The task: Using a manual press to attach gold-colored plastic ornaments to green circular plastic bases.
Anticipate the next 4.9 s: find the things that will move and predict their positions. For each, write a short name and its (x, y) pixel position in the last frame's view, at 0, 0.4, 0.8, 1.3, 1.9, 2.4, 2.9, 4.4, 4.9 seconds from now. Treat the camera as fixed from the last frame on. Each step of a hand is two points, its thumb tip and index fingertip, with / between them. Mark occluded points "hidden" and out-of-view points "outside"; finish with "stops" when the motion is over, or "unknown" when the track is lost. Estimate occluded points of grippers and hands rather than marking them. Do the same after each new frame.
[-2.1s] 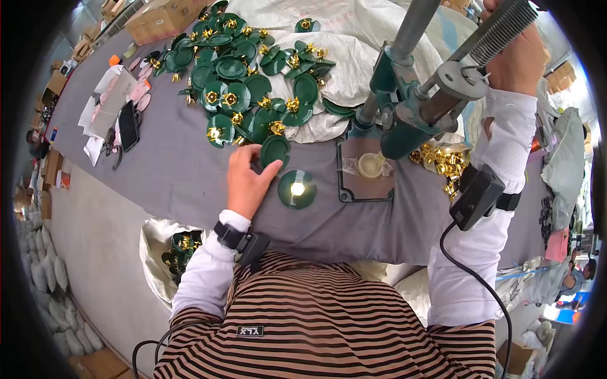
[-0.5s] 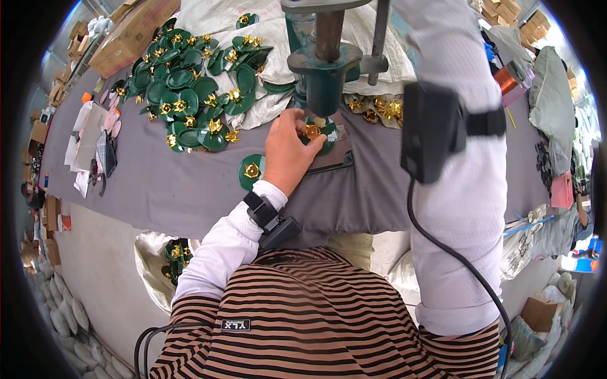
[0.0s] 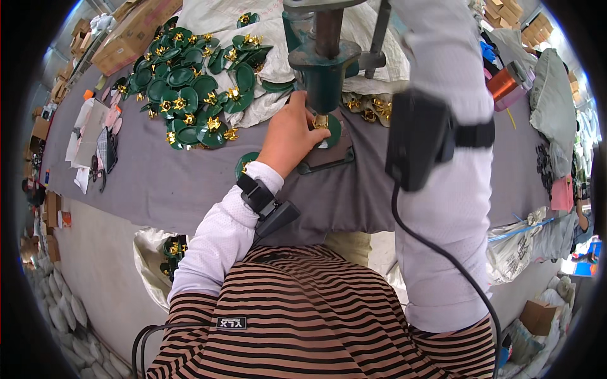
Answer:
metal press lever with red grip: (380, 28) (400, 120) (392, 21) outside outside (390, 21) (420, 52) (387, 9) (385, 25)
green base with gold ornament: (247, 167) (247, 167) (228, 187) (209, 209) hidden hidden hidden hidden hidden
green base with gold ornament: (325, 131) (326, 133) (303, 134) (220, 193) hidden hidden hidden hidden hidden
green base with gold ornament: (176, 135) (176, 135) (176, 135) (176, 135) (173, 130) (309, 134) (320, 136) (245, 161) (245, 161)
green base with gold ornament: (212, 131) (212, 131) (212, 131) (212, 131) (212, 131) (212, 131) (212, 131) (314, 136) (325, 134)
left hand: (323, 133)/(305, 99) (328, 146)/(311, 100) (304, 132)/(288, 101) (220, 204)/(215, 191) (184, 152)/(187, 146) (300, 142)/(303, 129) (320, 143)/(310, 121) (316, 142)/(302, 106) (323, 142)/(326, 111)
right hand: outside (411, 205)/(410, 206) unknown

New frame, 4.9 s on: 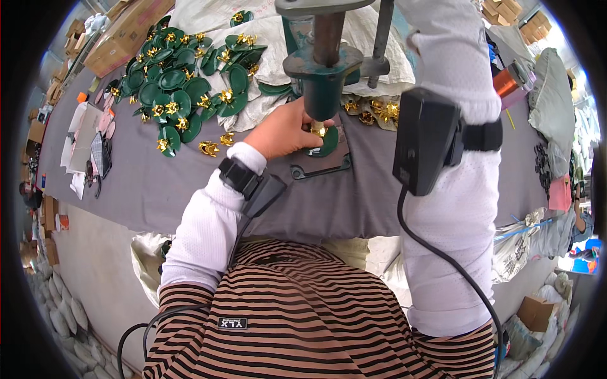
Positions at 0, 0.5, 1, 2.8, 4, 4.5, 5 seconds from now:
metal press lever with red grip: (384, 27) (393, 120) (401, 5) (413, 106) outside (397, 18) (397, 120)
green base with gold ornament: (322, 138) (318, 137) (255, 173) hidden hidden hidden hidden
green base with gold ornament: (168, 141) (168, 141) (168, 141) (319, 136) (241, 164) stops
green base with gold ornament: (230, 102) (230, 102) (230, 102) (230, 102) (247, 108) (322, 138) (317, 135)
left hand: (319, 146)/(322, 114) (328, 151)/(320, 111) (279, 160)/(271, 135) (319, 148)/(309, 107) (252, 116)/(247, 94) (321, 145)/(309, 108) (323, 149)/(315, 108)

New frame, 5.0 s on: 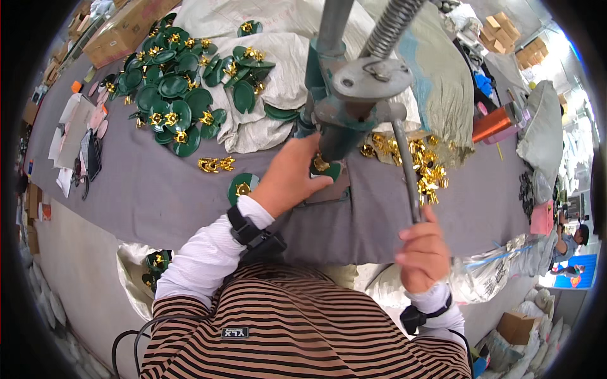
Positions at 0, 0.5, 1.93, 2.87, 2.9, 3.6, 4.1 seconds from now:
metal press lever with red grip: (407, 166) (439, 40) (423, 59) (431, 49) (431, 47) (422, 77) (405, 171)
green base with gold ornament: (324, 168) (268, 195) hidden hidden hidden hidden hidden
green base with gold ornament: (177, 116) (177, 116) (305, 167) hidden hidden hidden hidden
green base with gold ornament: (185, 141) (185, 141) (185, 141) (188, 139) (190, 138) (332, 171) (325, 170)
left hand: (327, 180)/(323, 138) (278, 185)/(270, 160) (309, 173)/(306, 142) (190, 140)/(180, 129) (194, 138)/(184, 126) (329, 173)/(321, 135) (325, 181)/(317, 137)
right hand: (408, 257)/(401, 258) outside outside outside outside outside (393, 260)/(385, 259)

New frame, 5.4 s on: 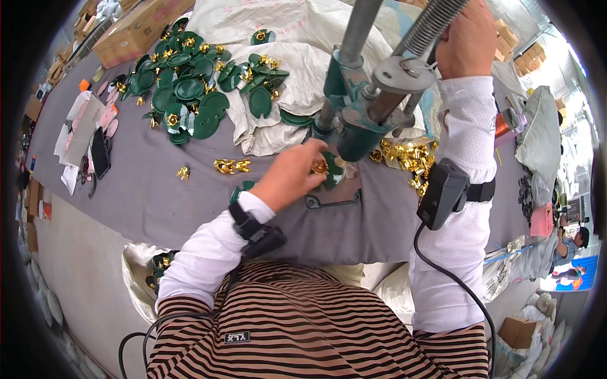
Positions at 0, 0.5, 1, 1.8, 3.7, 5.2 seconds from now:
metal press lever with red grip: (429, 68) (417, 173) (433, 84) (446, 58) (419, 56) hidden
green base with gold ornament: (244, 193) (244, 193) (244, 193) (161, 267) hidden hidden
green base with gold ornament: (327, 170) (336, 171) (335, 170) (164, 261) hidden hidden
green round plastic base: (203, 123) (203, 123) (203, 123) (203, 123) (212, 213) (226, 206)
gold plastic ornament: (183, 173) (183, 173) (183, 173) (183, 173) (200, 213) hidden
left hand: (322, 173)/(321, 145) (311, 182)/(305, 140) (339, 172)/(330, 148) (161, 266)/(155, 260) (197, 226)/(191, 215) (215, 215)/(217, 202)
right hand: outside (420, 248)/(412, 251) (487, 15)/(478, 0) outside (433, 74)/(432, 64) (437, 109)/(438, 97)

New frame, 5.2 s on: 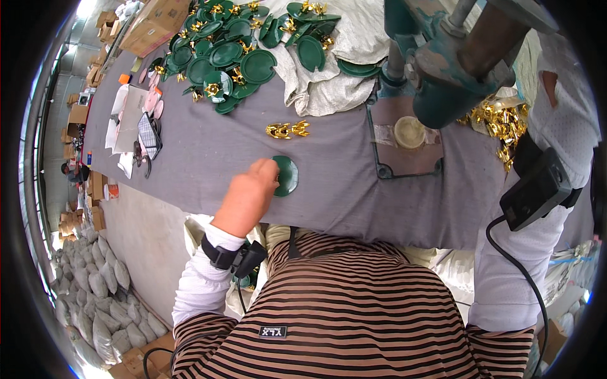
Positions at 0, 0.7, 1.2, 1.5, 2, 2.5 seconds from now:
left hand: (271, 186)/(272, 172) (265, 182)/(263, 170) (274, 179)/(267, 167) (267, 179)/(264, 165) (262, 180)/(261, 164) (271, 185)/(277, 173)
right hand: (531, 64)/(530, 47) (529, 89)/(530, 72) (516, 70)/(518, 52) (511, 64)/(512, 46) (500, 52)/(501, 35) (488, 29)/(489, 11)

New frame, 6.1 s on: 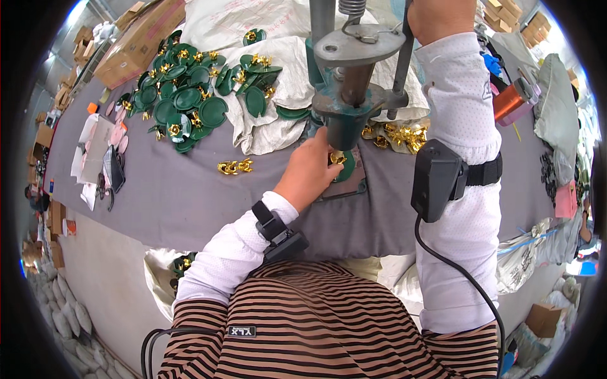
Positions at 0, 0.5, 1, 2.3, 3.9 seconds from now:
metal press lever with red grip: (405, 52) (409, 153) (409, 25) (470, 104) (454, 95)
green round plastic base: (342, 165) (330, 161) (343, 162) hidden hidden
bunch of green bases with gold ornaments: hidden hidden (113, 108) (141, 85) (181, 58)
left hand: (335, 169)/(325, 130) (328, 177)/(317, 134) (342, 167)/(335, 140) (151, 75)/(146, 75) (194, 56)/(185, 50)
right hand: outside (415, 247)/(407, 248) outside (510, 37)/(513, 14) (522, 25)/(505, 7)

